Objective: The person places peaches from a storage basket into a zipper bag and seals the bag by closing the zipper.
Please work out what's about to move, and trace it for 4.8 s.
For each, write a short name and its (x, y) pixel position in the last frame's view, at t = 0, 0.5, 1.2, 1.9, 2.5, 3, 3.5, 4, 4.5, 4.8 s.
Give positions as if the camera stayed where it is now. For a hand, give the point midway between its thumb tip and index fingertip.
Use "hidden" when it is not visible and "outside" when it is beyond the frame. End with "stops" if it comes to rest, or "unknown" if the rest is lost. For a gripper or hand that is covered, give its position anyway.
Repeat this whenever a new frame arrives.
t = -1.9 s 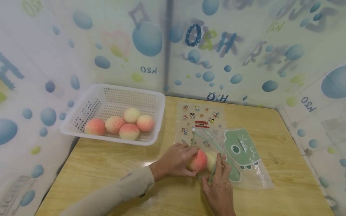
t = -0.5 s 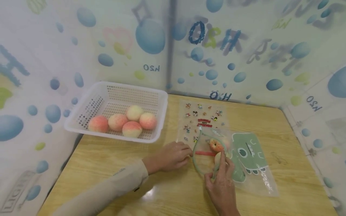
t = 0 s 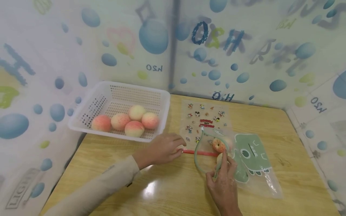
pink and cream peach: (150, 121) (150, 121) (150, 121) (153, 122) (153, 122) (153, 122) (153, 120) (155, 118) (160, 116) (162, 119)
left hand: (181, 149) (168, 135) (153, 124) (152, 120) (150, 121) (151, 121) (151, 120) (152, 118) (157, 117) (159, 120)

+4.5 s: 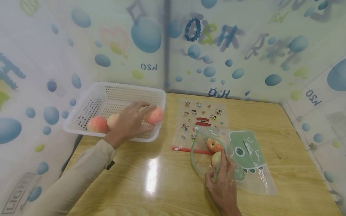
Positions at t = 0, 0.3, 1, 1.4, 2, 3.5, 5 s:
pink and yellow peach with dark stem: (215, 145) (215, 145) (215, 145) (215, 145) (215, 145) (223, 142) (224, 144)
pink and cream peach: (154, 115) (156, 117) (173, 127) (185, 140) (198, 152) (210, 153) (211, 159)
left hand: (152, 116) (155, 118) (171, 129) (181, 142) (194, 153) (195, 162) (175, 145)

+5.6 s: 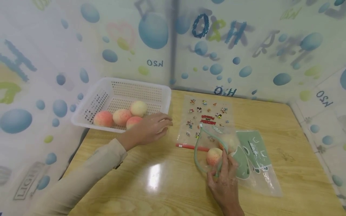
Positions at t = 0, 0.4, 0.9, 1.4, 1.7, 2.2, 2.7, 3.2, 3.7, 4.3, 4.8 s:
pale yellow peach: (138, 109) (138, 109) (140, 108) (141, 107) (141, 107) (141, 108) (141, 107) (145, 106) (154, 108) (164, 112) (180, 125)
left hand: (167, 127) (158, 121) (142, 104) (139, 105) (139, 108) (139, 108) (140, 107) (144, 106) (152, 108) (162, 113) (178, 127)

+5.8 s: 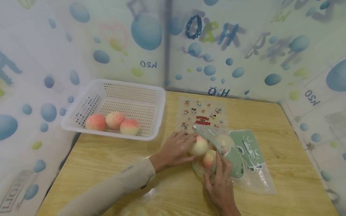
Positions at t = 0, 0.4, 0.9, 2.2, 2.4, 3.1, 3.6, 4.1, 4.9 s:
pale yellow peach: (198, 145) (202, 143) (207, 140) stops
left hand: (192, 149) (194, 149) (192, 152) (176, 138) (167, 129) (125, 114) (124, 120) (102, 120) (98, 121)
right hand: (210, 163) (210, 163) (209, 161) (212, 157) (214, 157) (221, 156) stops

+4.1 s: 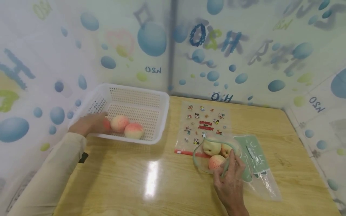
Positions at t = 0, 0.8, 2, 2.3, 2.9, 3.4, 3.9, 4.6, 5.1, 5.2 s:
deep pink peach: (104, 125) (101, 124) (114, 112) (122, 113) (140, 120) (157, 119) (166, 124) (196, 149) (203, 156) (203, 157)
left hand: (107, 123) (104, 124) (116, 113) (123, 115) (139, 120) (155, 120) (164, 126) (192, 151) (199, 157) (199, 158)
right hand: (223, 161) (222, 161) (222, 161) (223, 161) (222, 162) (223, 162) (222, 162) (220, 162) (217, 162) (216, 161)

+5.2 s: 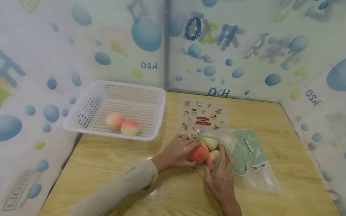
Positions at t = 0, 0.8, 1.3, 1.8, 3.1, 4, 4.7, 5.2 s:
clear zipper bag with green dinosaur print: (236, 156) (237, 156) (237, 156) (238, 157) (238, 155) (263, 141) (244, 148) (248, 149)
pale yellow peach: hidden hidden (248, 169) (256, 170) (256, 170) hidden hidden hidden
deep pink peach: (199, 152) (209, 150) (207, 155) (214, 159) (214, 159) (249, 146) (230, 150) (228, 152)
left hand: (196, 154) (206, 155) (198, 155) (198, 156) (201, 128) (225, 110) (206, 125) (210, 137)
right hand: (213, 156) (214, 158) (213, 158) (213, 159) (236, 157) (293, 145) (276, 161) unknown

